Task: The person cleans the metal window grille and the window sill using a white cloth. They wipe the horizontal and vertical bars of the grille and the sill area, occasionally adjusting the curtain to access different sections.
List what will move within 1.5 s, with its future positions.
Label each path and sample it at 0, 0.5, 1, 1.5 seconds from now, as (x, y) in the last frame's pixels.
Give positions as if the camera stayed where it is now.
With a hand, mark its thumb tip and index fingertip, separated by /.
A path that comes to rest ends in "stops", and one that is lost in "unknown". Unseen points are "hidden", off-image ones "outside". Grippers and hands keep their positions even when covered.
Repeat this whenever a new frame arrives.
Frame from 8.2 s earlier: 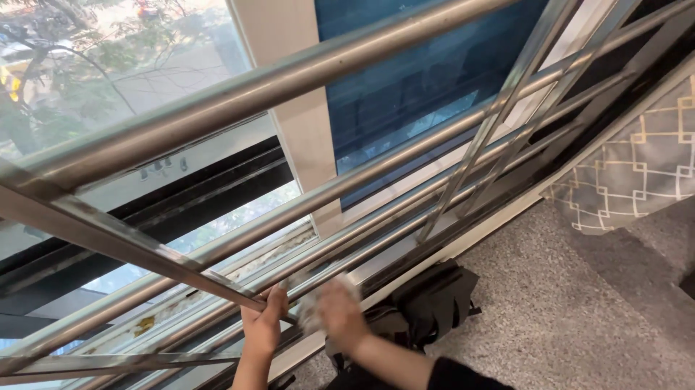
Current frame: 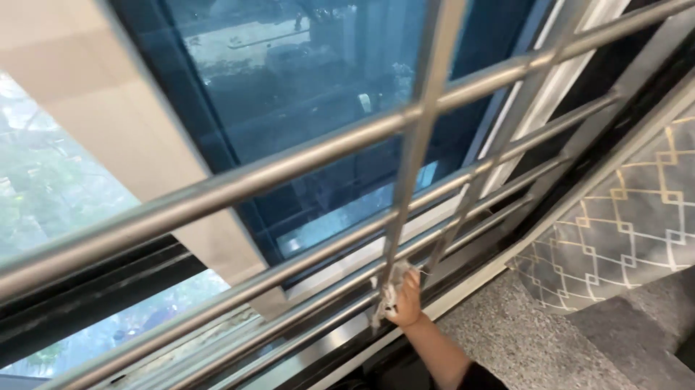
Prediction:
white cleaning cloth: (391, 292) (367, 269) (372, 262) (375, 296)
right hand: (378, 290)/(379, 284) (372, 271)/(380, 279) (379, 264)/(390, 263) (372, 312)/(367, 301)

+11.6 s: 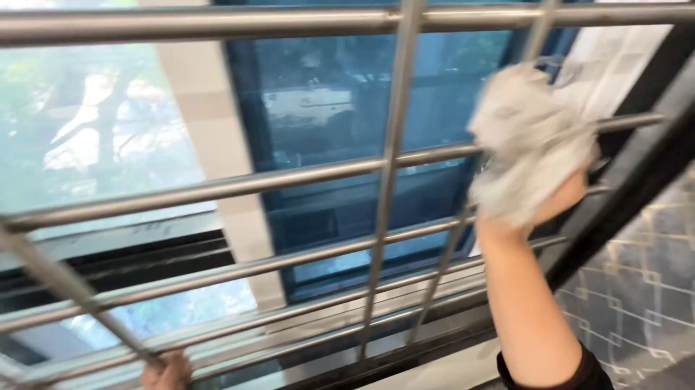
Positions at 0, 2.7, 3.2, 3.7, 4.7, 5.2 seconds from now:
white cleaning cloth: (527, 146) (161, 177) outside outside outside outside
right hand: (525, 133)/(550, 121) (169, 170)/(183, 174) outside/(18, 300) outside outside outside

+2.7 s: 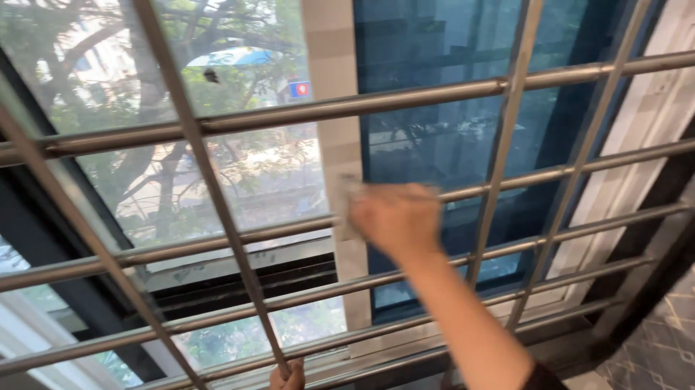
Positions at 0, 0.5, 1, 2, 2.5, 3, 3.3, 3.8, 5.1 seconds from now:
white cleaning cloth: (353, 208) (308, 262) (203, 259) (16, 370) outside outside outside outside (29, 321)
right hand: (360, 202)/(369, 205) (331, 255)/(320, 291) (161, 261)/(182, 264) outside/(17, 362) outside outside outside outside outside

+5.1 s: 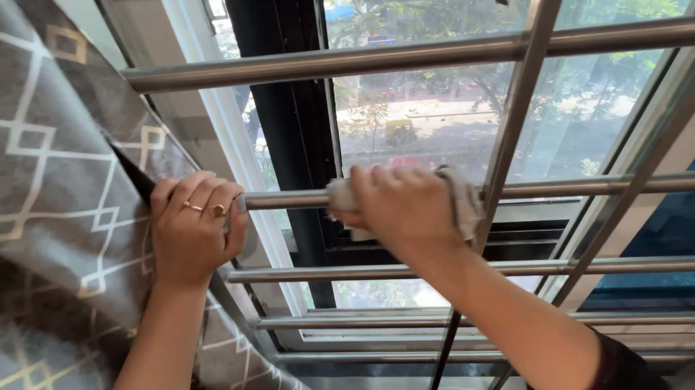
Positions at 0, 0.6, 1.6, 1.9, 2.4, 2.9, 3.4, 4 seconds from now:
white cleaning cloth: (413, 200) (425, 194) (686, 108) (685, 84) outside outside outside (616, 179)
grey curtain with diamond pattern: (87, 217) (340, 304) stops
left hand: (239, 202)/(242, 192) (380, 183)/(377, 150) (535, 88)/(520, 97) (543, 81)/(526, 95) (527, 85)/(515, 98) (507, 99)/(485, 106) (503, 101)/(492, 108) (525, 80)/(515, 87)
right hand: (340, 204)/(366, 182) (439, 200)/(456, 171) (659, 103)/outside (669, 69)/outside outside unknown

